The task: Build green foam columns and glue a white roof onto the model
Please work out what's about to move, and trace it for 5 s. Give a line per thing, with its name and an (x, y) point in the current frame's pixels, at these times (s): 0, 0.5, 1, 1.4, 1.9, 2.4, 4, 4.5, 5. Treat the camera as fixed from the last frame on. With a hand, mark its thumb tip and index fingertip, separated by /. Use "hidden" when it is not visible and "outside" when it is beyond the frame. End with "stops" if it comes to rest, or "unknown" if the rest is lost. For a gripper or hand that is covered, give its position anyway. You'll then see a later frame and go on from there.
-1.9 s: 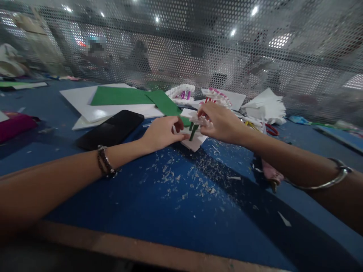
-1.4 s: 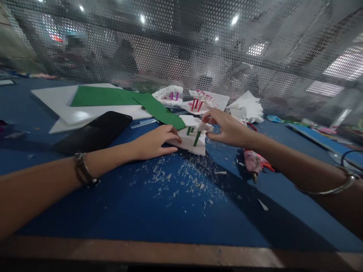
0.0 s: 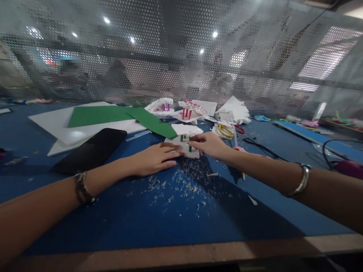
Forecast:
rolled green foam column: (190, 147) (203, 158) (200, 173) (199, 172) (195, 177) (198, 171) (195, 174) (190, 167) (191, 168)
pink hot glue gun: (242, 153) (242, 153) (242, 153) (242, 153) (242, 153) (242, 153) (249, 159) (245, 130) (224, 137)
left hand: (177, 164)/(185, 155) (186, 167)/(190, 154) (198, 176)/(192, 177) (198, 173)/(199, 176) (199, 184)/(199, 178) (197, 182)/(195, 186) (200, 178)/(200, 185) (198, 173)/(190, 181) (196, 174)/(190, 180)
right hand: (188, 144)/(190, 149) (204, 164)/(196, 164) (203, 178)/(199, 176) (202, 173)/(200, 177) (202, 175)/(194, 180) (205, 160)/(198, 159) (258, 158)/(263, 166) (256, 140)/(251, 143) (232, 149)/(230, 136)

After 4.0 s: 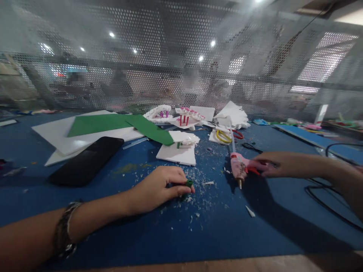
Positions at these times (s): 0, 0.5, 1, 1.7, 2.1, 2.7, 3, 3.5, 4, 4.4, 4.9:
rolled green foam column: (188, 184) (183, 176) (185, 176) (184, 176) (184, 177) (184, 176) (184, 177) (184, 179) (183, 174) (174, 159) (167, 133)
pink hot glue gun: (246, 165) (240, 137) (218, 144) (216, 144) (216, 145) (216, 145) (217, 145) (215, 147) (218, 145) (227, 141) (245, 134)
left hand: (192, 188)/(193, 195) (191, 182)/(183, 190) (189, 183)/(183, 189) (188, 182)/(181, 191) (189, 183)/(178, 192) (189, 183)/(179, 191) (189, 183)/(181, 190) (189, 184)/(179, 193) (187, 179)/(179, 187) (180, 164)/(165, 173) (174, 138)/(164, 139)
right hand: (255, 165)/(260, 174) (250, 147)/(246, 150) (225, 157)/(224, 143) (223, 158)/(222, 145) (223, 158)/(222, 146) (225, 157)/(223, 145) (224, 158)/(223, 149) (223, 159)/(221, 148) (224, 159)/(224, 150) (231, 153)/(238, 154) (249, 145)/(258, 146)

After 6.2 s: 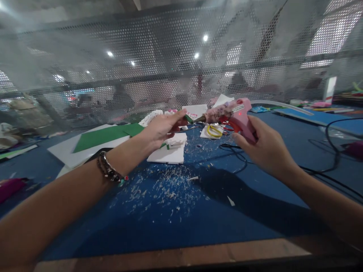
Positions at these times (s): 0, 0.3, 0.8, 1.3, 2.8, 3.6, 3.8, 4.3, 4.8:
rolled green foam column: (189, 119) (188, 119) (189, 119) (189, 118) (142, 142) (155, 150) (159, 150) (166, 150) (167, 150)
pink hot glue gun: (233, 114) (231, 114) (231, 114) (230, 115) (250, 133) (251, 146) stops
left hand: (187, 111)/(187, 120) (188, 112)/(187, 119) (187, 111)/(187, 120) (186, 109)/(187, 119) (148, 141)/(142, 150) (155, 148)/(154, 157) (160, 148)/(158, 156) (165, 151)/(166, 154) (167, 150)/(167, 154)
right hand: (233, 135)/(245, 137) (233, 135)/(246, 137) (235, 134)/(246, 137) (234, 135)/(246, 138) (247, 142)/(265, 146) (175, 146)/(167, 139) (175, 145)/(169, 139) stops

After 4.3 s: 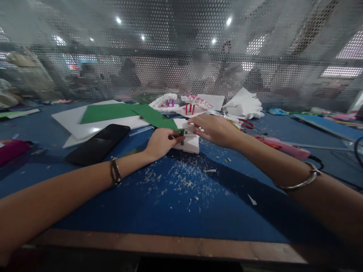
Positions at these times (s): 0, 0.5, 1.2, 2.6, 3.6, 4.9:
left hand: (182, 137)/(181, 141) (185, 137)/(183, 142) (186, 138)/(186, 141) (188, 137)/(184, 146) (189, 137)/(187, 141) (186, 141)/(186, 140)

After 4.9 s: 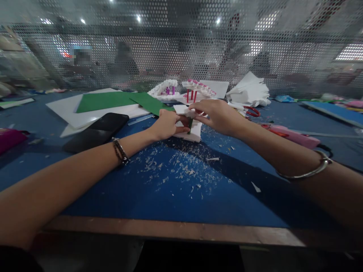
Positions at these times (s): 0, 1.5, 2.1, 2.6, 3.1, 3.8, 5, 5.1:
rolled green foam column: (189, 125) (183, 126) (184, 125) (184, 125) (184, 125) (184, 125) (218, 141) (218, 141)
white foam model with roof: (189, 125) (187, 122) (185, 123) (194, 127) (200, 131) (210, 140) stops
left hand: (188, 129)/(187, 129) (183, 125)/(183, 126) (170, 129)/(168, 121) (178, 134)/(176, 131) (189, 142)/(185, 123) (211, 136)/(223, 111) (220, 127)/(219, 121) (220, 127)/(219, 121)
right hand: (193, 117)/(188, 114) (208, 101)/(196, 104) (214, 109)/(197, 108) (218, 111)/(208, 114) (197, 123)/(196, 114) (237, 121)/(233, 118) (223, 139)/(221, 143) (222, 138)/(221, 143)

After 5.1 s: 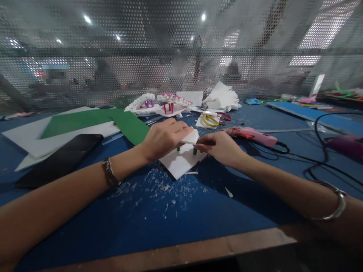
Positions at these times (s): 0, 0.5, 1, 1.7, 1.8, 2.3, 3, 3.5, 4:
left hand: (190, 138)/(190, 131) (190, 138)/(190, 131) (189, 138)/(189, 131) (189, 138)/(189, 131) (189, 139)/(189, 131) (187, 138)/(189, 131) (189, 138)/(189, 132) (190, 139)/(188, 131) (184, 148)/(196, 129)
right hand: (195, 147)/(195, 152) (194, 147)/(197, 153) (193, 147)/(195, 152) (191, 147)/(193, 151) (191, 147)/(193, 151) (192, 148)/(191, 151) (191, 149)/(194, 153) (190, 147)/(192, 152) (204, 148)/(199, 148)

